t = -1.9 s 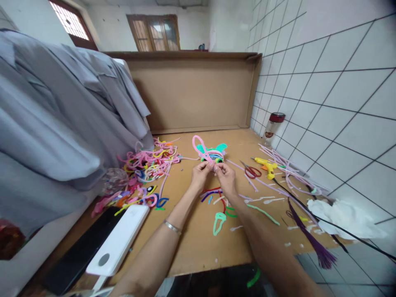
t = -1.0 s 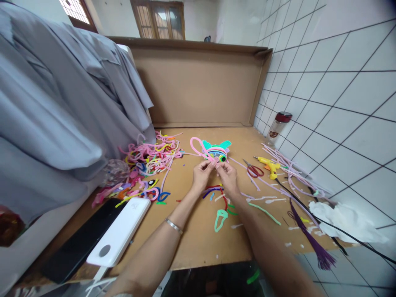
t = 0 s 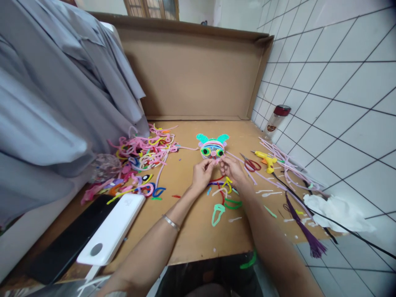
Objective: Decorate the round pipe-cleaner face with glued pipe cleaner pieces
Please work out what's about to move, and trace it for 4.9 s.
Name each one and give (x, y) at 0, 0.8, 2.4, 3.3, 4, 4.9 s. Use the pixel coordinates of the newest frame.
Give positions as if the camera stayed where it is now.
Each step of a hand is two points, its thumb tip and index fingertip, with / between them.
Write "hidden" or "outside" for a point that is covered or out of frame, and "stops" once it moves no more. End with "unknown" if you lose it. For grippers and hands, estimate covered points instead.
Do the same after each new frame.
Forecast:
pink pipe cleaner loop: (216, 163) (214, 179) (209, 175) (207, 175) stops
yellow hot glue gun: (267, 160) (267, 160) (255, 133) (228, 157) stops
left hand: (216, 162)/(217, 166) (220, 161)/(216, 167) (208, 158)/(208, 163) stops
right hand: (219, 157)/(220, 162) (219, 160)/(218, 161) (243, 142)/(246, 145) (227, 162)/(231, 161) (225, 162)/(229, 163) (223, 161)/(227, 167)

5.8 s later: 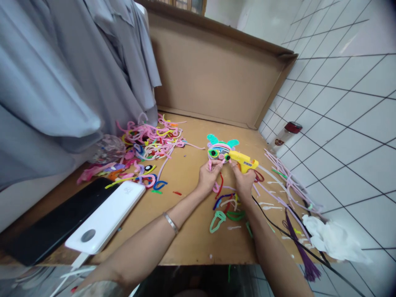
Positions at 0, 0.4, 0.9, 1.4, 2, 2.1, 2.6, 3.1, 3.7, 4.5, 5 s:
left hand: (225, 164)/(222, 164) (231, 167)/(229, 170) (229, 167)/(228, 169) (229, 166)/(227, 168) (221, 158)/(218, 160) (221, 158)/(218, 160) (219, 158)/(215, 160) stops

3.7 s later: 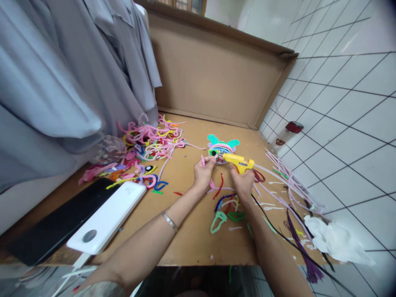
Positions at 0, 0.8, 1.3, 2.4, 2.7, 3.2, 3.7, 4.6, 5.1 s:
pink pipe cleaner loop: (209, 176) (209, 175) (209, 175) (209, 174) (209, 175) (209, 175) (210, 175) (214, 179) (218, 175)
yellow hot glue gun: (239, 163) (241, 162) (241, 163) (239, 163) (241, 162) (242, 162) (238, 163) (261, 168) (265, 172)
left hand: (218, 157)/(217, 159) (217, 157)/(216, 159) (218, 157)/(216, 159) (217, 156)/(215, 158) (218, 156)/(215, 158) (218, 157)/(215, 159) (219, 157)/(215, 159) (225, 163)/(221, 164) (230, 169)/(221, 167)
right hand: (232, 166)/(234, 173) (232, 166)/(234, 172) (233, 166)/(235, 172) (232, 167)/(234, 173) (234, 167)/(235, 173) (233, 166)/(235, 173) (231, 167)/(233, 173) (260, 170)/(269, 171) (224, 170)/(222, 167)

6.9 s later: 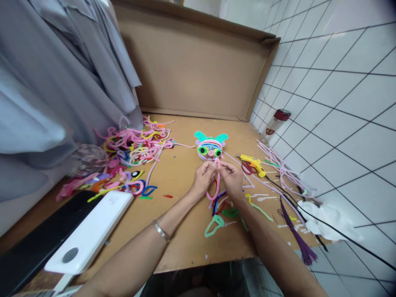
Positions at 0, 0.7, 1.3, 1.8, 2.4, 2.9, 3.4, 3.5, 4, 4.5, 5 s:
pink pipe cleaner loop: (215, 181) (214, 182) (214, 183) (214, 183) (211, 185) (218, 166) (215, 193) (216, 192) (226, 171) (236, 168) (235, 168)
left hand: (217, 163)/(215, 171) (217, 163)/(213, 172) (216, 162)/(214, 171) (216, 161)/(215, 170) (216, 162)/(214, 173) (218, 165)/(215, 175) (220, 168)/(218, 178) (222, 169)/(218, 178) (226, 169)/(223, 181) (228, 177)/(224, 186) (227, 174)/(229, 180)
right hand: (217, 166)/(215, 162) (217, 166)/(214, 163) (216, 167)/(212, 163) (216, 167)/(213, 164) (217, 167)/(214, 164) (220, 165)/(218, 169) (221, 166)/(222, 172) (222, 167)/(222, 172) (239, 160)/(239, 165) (249, 156)/(250, 163) (250, 153)/(250, 161)

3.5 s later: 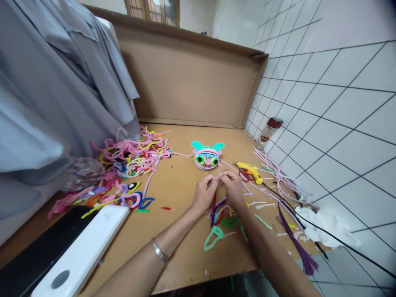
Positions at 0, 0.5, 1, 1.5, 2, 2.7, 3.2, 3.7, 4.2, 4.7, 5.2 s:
pink pipe cleaner loop: (214, 201) (223, 180) (233, 176) (232, 176) (233, 178) (235, 177) (235, 179) (233, 179) (213, 193) (212, 194) (209, 193)
left hand: (219, 178)/(216, 187) (223, 178)/(221, 190) (225, 186)/(222, 196) (224, 183)/(227, 188) (226, 185)/(227, 191) (230, 191)/(223, 193) (233, 199)/(223, 195) (234, 201)/(224, 195) (218, 177)/(221, 183) (219, 179)/(219, 182) (217, 176)/(213, 180)
right hand: (220, 176)/(220, 181) (236, 168)/(236, 173) (246, 164)/(247, 171) (246, 161)/(247, 168) (245, 163)/(246, 170) (246, 162)/(249, 168) (243, 163)/(247, 169) (240, 163)/(243, 168) (218, 174)/(221, 176) (220, 172)/(217, 176) (216, 173)/(214, 173)

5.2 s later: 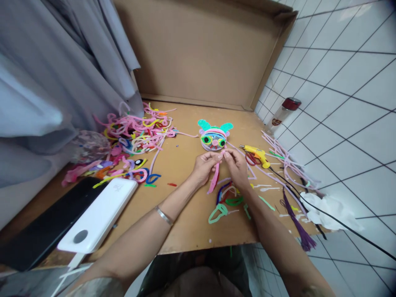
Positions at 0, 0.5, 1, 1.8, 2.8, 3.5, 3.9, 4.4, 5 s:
pink pipe cleaner loop: (216, 173) (214, 167) (218, 166) (219, 172) (213, 173) (204, 162) (202, 167) (203, 162) (205, 157)
left hand: (225, 156)/(220, 161) (217, 149)/(215, 154) (220, 153)/(220, 154) (217, 149)/(214, 153) (213, 147)/(210, 155) (196, 138)/(197, 147) (195, 138)/(193, 148) (196, 138)/(196, 148) (199, 141)/(196, 146)
right hand: (224, 153)/(222, 154) (222, 157)/(220, 163) (219, 156)/(217, 155) (216, 161)/(216, 168) (215, 160)/(215, 169) (206, 167)/(205, 174) (202, 166)/(204, 175) (204, 166)/(204, 173) (211, 163)/(212, 170)

